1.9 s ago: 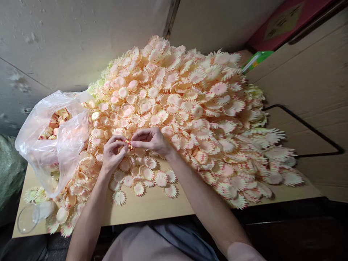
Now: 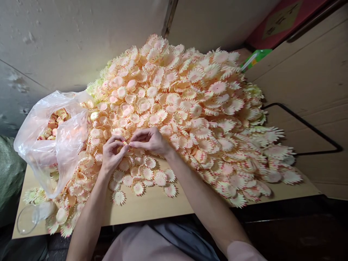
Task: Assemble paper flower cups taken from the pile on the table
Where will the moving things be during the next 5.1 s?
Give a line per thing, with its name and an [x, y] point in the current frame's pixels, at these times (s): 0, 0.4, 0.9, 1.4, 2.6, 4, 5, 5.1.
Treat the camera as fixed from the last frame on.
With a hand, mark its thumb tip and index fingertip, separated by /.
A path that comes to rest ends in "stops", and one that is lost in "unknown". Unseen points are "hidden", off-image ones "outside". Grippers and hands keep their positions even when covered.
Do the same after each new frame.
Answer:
right hand: [130, 147]/[131, 143] [131, 148]/[131, 142] [131, 149]/[131, 143] [131, 147]/[131, 142] [132, 147]/[132, 143] [128, 144]/[131, 145] [127, 139]/[130, 137] [130, 133]/[134, 140]

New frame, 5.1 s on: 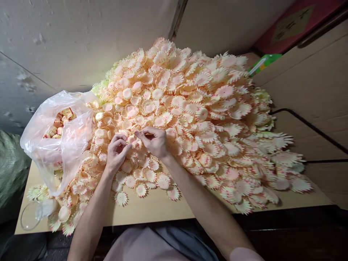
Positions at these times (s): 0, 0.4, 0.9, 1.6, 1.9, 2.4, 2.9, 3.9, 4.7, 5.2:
right hand: [134, 133]/[138, 141] [152, 120]/[153, 118] [135, 142]/[134, 142] [133, 143]/[132, 143] [134, 143]/[132, 141] [135, 144]/[134, 141] [135, 144]/[134, 141] [140, 136]/[137, 140] [142, 129]/[141, 131] [146, 129]/[147, 131]

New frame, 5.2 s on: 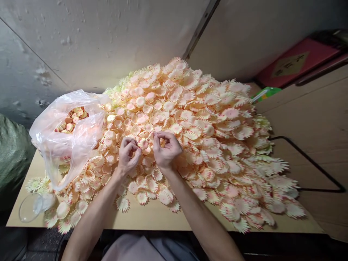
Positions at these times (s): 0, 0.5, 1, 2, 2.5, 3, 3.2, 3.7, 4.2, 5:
right hand: [155, 136]/[156, 138] [153, 137]/[153, 137] [144, 141]/[146, 141] [139, 150]/[137, 143] [141, 151]/[136, 145] [147, 147]/[141, 147] [147, 146]/[141, 148] [147, 146]/[141, 148] [146, 146]/[143, 149] [144, 149]/[144, 145]

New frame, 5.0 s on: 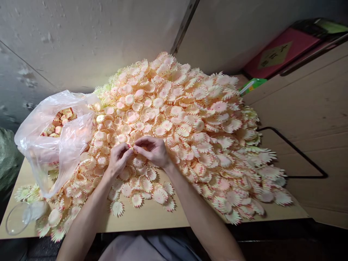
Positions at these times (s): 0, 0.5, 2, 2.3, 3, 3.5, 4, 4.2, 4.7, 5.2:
stack of red-tipped paper flower cups: hidden hidden hidden hidden [141, 146] [130, 145] [133, 146] stops
left hand: [134, 149]/[128, 156] [133, 147]/[129, 157] [131, 148]/[129, 158] [129, 148]/[126, 158] [124, 144]/[128, 147] [135, 153]/[131, 141] [135, 149]/[133, 142] [138, 153]/[133, 143] [135, 149]/[134, 141] [135, 149]/[134, 143]
right hand: [135, 149]/[135, 145] [144, 134]/[150, 135] [136, 136]/[132, 135] [187, 99]/[186, 96] [141, 144]/[137, 140] [134, 143]/[139, 138] [139, 143]/[141, 141] [138, 149]/[140, 142] [140, 146]/[142, 142] [138, 150]/[139, 143]

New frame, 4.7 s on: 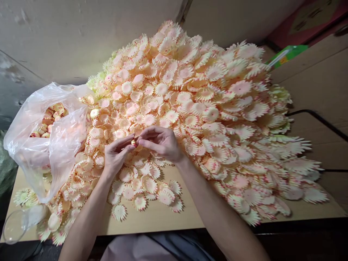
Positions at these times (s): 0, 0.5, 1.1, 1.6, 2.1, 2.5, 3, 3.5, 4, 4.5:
stack of red-tipped paper flower cups: [135, 142] [135, 143] [136, 141] [136, 140] [136, 140] [136, 139] [134, 141] [133, 142] [128, 146] [131, 141]
left hand: [134, 147]/[132, 138] [135, 147]/[133, 139] [137, 149]/[125, 141] [133, 145]/[134, 147] [135, 146]/[135, 147] [129, 145]/[129, 150] [137, 145]/[132, 150] [134, 144]/[129, 154] [129, 146]/[128, 156] [134, 148]/[123, 148]
right hand: [140, 144]/[141, 138] [137, 149]/[138, 140] [138, 147]/[140, 140] [139, 147]/[143, 140] [137, 146]/[138, 139] [141, 138]/[146, 132] [138, 144]/[140, 140] [144, 135]/[150, 132] [138, 134]/[146, 134] [131, 143]/[127, 137]

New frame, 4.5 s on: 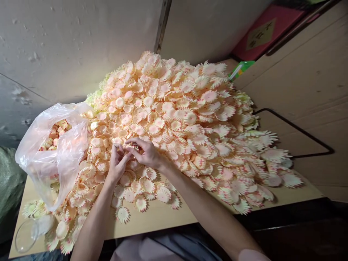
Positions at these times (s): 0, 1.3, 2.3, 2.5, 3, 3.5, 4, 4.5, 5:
left hand: [131, 153]/[122, 154] [138, 153]/[126, 153] [128, 147]/[126, 149] [131, 150]/[126, 148] [127, 148]/[124, 147] [132, 151]/[128, 149] [129, 149]/[130, 149] [128, 147]/[123, 147] [129, 148]/[123, 146]
right hand: [129, 149]/[125, 144] [132, 145]/[129, 142] [145, 136]/[138, 136] [145, 140]/[141, 146] [129, 158]/[136, 157] [135, 150]/[134, 152] [132, 152]/[134, 152] [131, 154]/[133, 152] [134, 153]/[134, 152]

